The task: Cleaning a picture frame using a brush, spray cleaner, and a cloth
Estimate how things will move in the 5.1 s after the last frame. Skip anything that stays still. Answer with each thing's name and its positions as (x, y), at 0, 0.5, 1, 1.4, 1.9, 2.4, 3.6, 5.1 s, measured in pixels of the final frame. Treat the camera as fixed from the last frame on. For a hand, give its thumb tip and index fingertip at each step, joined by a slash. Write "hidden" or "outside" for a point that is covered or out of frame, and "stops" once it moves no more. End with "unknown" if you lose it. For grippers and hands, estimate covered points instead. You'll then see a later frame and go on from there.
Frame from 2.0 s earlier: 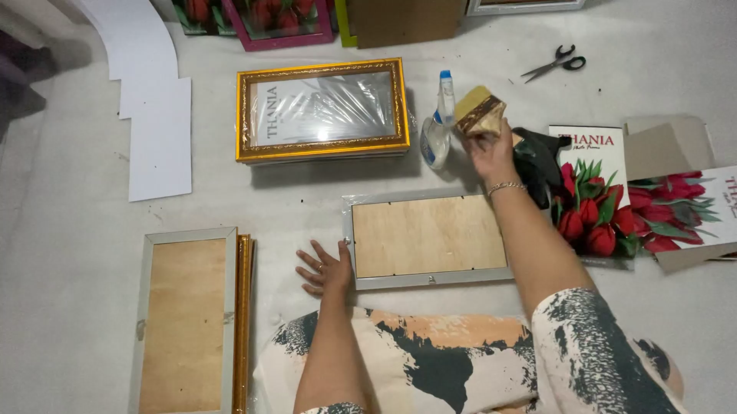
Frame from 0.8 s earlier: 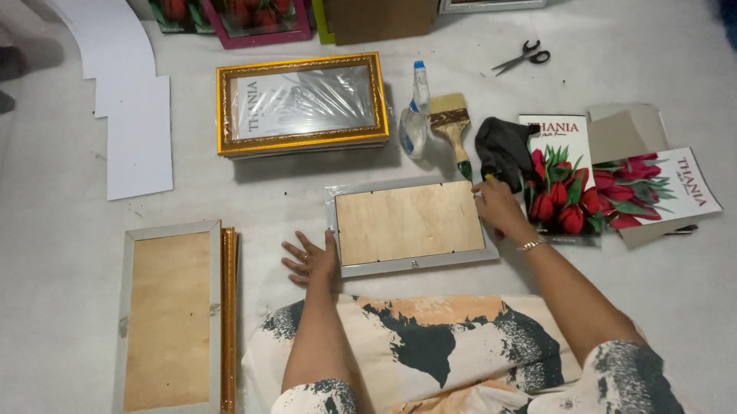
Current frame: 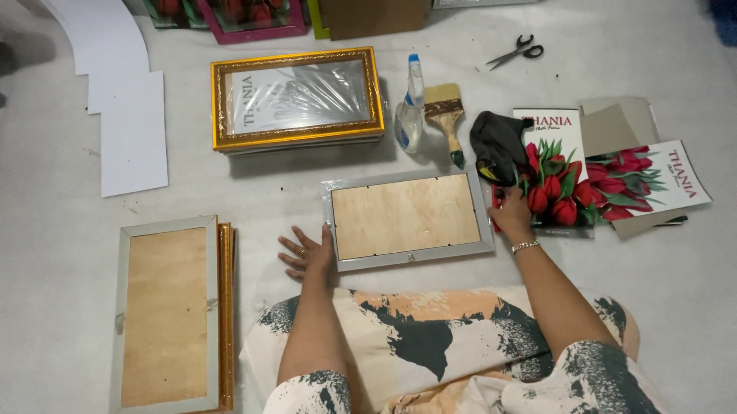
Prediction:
red utility knife: (497, 205) (537, 198) (492, 218) (485, 224) (471, 238) (471, 237) (474, 236) (482, 230)
right hand: (490, 211)/(511, 196) (534, 207)/(541, 203) (489, 194)/(489, 201) (483, 209)/(479, 210) (467, 230)/(478, 222) (469, 230)/(478, 223) (472, 227)/(479, 223) (483, 219)/(483, 224)

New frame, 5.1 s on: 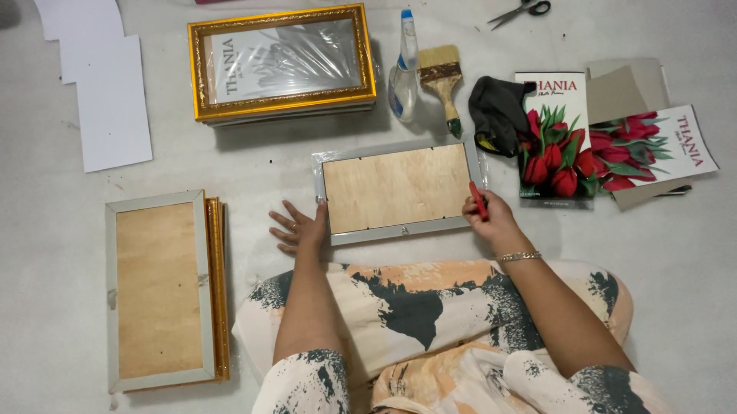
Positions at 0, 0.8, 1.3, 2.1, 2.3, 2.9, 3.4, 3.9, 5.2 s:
red utility knife: (478, 200) (480, 201) (471, 202) (474, 219) (457, 212) (400, 218) (392, 232) (367, 222) (380, 179)
right hand: (479, 189)/(479, 194) (479, 196)/(476, 184) (458, 210)/(465, 204) (463, 227)/(458, 220) (446, 220)/(438, 214) (390, 221)/(390, 216) (376, 236)/(378, 234) (354, 217)/(360, 213) (369, 191)/(378, 166)

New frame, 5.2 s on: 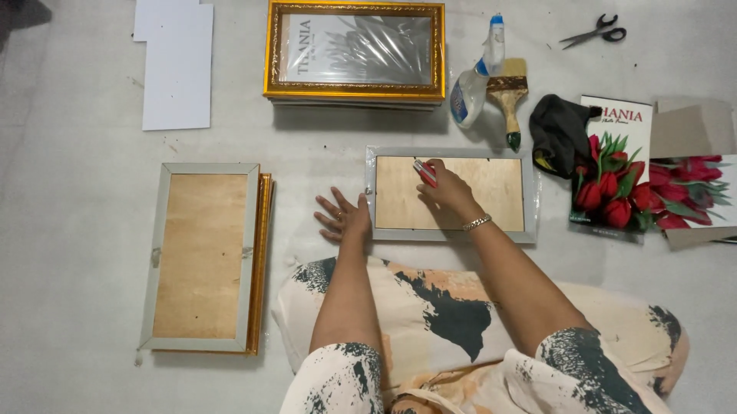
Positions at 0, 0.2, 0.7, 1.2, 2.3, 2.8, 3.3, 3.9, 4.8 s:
red utility knife: (430, 177) (427, 173) (429, 170) (431, 171) (466, 149) (520, 175) (519, 174) (527, 147) (536, 215)
right hand: (418, 187)/(429, 164) (424, 181)/(426, 163) (427, 177)/(428, 161) (429, 178)/(429, 162) (456, 151)/(452, 145) (499, 173)/(499, 158) (499, 171)/(498, 158) (499, 157)/(508, 156) (529, 223)/(537, 204)

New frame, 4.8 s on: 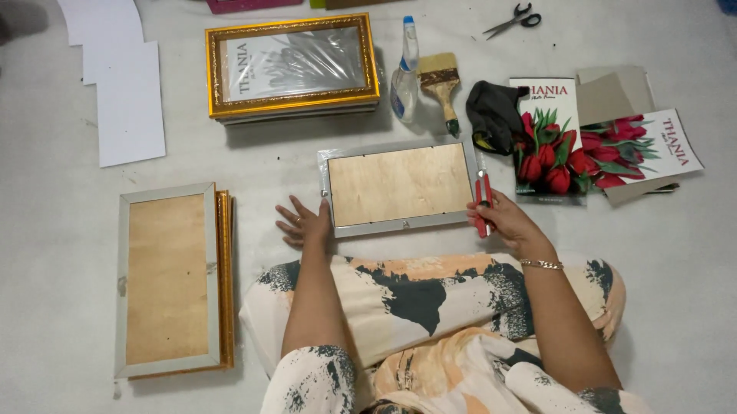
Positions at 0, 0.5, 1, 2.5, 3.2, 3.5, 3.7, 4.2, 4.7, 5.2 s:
red utility knife: (483, 200) (490, 205) (492, 205) (476, 198) (490, 219) (484, 216) (480, 199) (499, 200) (489, 179) (457, 187)
plywood backing board: (401, 185) (401, 185) (400, 181) (397, 179) (400, 177) (380, 173) (304, 167) (292, 192) (280, 187) (280, 187)
grey cardboard insert sheet: hidden hidden hidden hidden hidden (425, 210) (403, 178) (395, 180) stops
left hand: (323, 199)/(290, 198) (334, 204)/(304, 196) (360, 209)/(332, 190) (370, 226)/(331, 187) (349, 192)/(321, 186) (301, 204)/(308, 199) (287, 235)/(287, 230) (309, 243)/(306, 247) (322, 207)/(294, 199) (367, 222)/(349, 195)
right hand: (475, 208)/(483, 190) (482, 215)/(498, 213) (489, 213)/(497, 214) (477, 169)/(481, 189) (474, 180)/(468, 186) (471, 181)/(468, 193) (472, 172)/(472, 194) (498, 168)/(493, 185) (474, 187)/(487, 188) (451, 200)/(462, 193)

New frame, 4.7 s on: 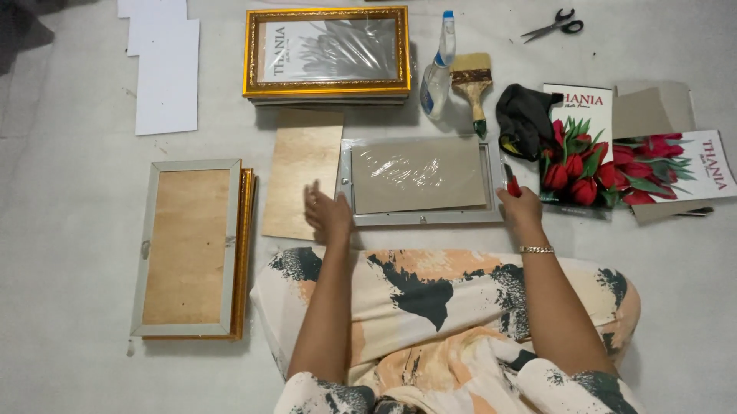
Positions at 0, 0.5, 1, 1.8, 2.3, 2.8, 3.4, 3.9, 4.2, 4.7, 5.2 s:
red utility knife: (512, 184) (478, 188) (478, 188) (489, 194) (487, 185) (511, 177) (683, 201) (652, 206) (608, 203) (635, 175) (628, 178)
grey cardboard insert sheet: (418, 176) (418, 176) (418, 176) (420, 173) (420, 172) (439, 172) (646, 114) (682, 133) (636, 128) (621, 110) (619, 117)
left hand: (341, 196)/(314, 186) (383, 215)/(369, 186) (390, 215)/(388, 192) (380, 206)/(366, 178) (376, 190)/(372, 178) (374, 190)/(370, 180) (392, 201)/(382, 185) stops
right hand: (496, 190)/(509, 193) (471, 202)/(483, 196) (468, 201)/(477, 199) (478, 203)/(481, 202) (476, 197)/(484, 191) (503, 184)/(508, 178) (674, 183)/(686, 178) (649, 189)/(652, 187) (604, 186)/(601, 187) (611, 169)/(645, 183) (610, 186)/(632, 187)

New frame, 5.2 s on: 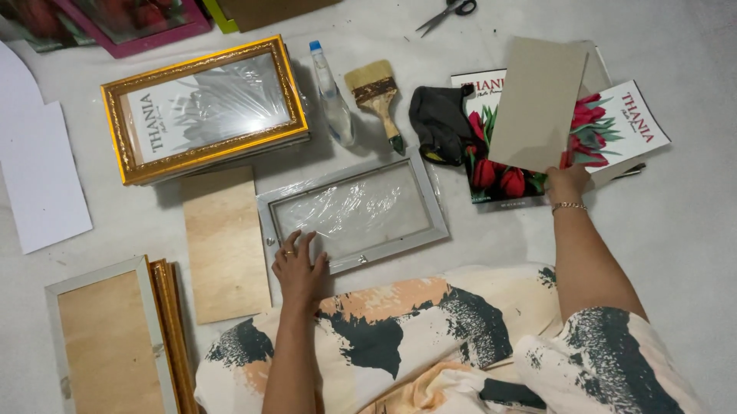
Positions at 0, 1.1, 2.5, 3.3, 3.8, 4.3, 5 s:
red utility knife: (564, 160) (554, 174) (570, 191) (652, 165) (651, 142) (495, 151) (491, 191)
grey cardboard insert sheet: (538, 106) (508, 136) (599, 135) (610, 113) (583, 114) (587, 120) (587, 120)
red tulip print sheet: (501, 143) (504, 141) (587, 140) (599, 124) (585, 120) (586, 127) (586, 127)
pile of tulip prints and grey cards: (606, 122) (606, 122) (606, 122) (567, 118) (564, 124) (570, 126) (570, 126)
left hand: (326, 256)/(315, 234) (327, 256)/(317, 234) (327, 253)/(316, 230) (391, 255)/(379, 232) stops
right hand: (549, 171)/(570, 168) (539, 186)/(556, 174) (562, 176)/(580, 183) (626, 162)/(639, 148) (640, 151)/(655, 133) (497, 160)/(502, 148) (476, 195)/(493, 173)

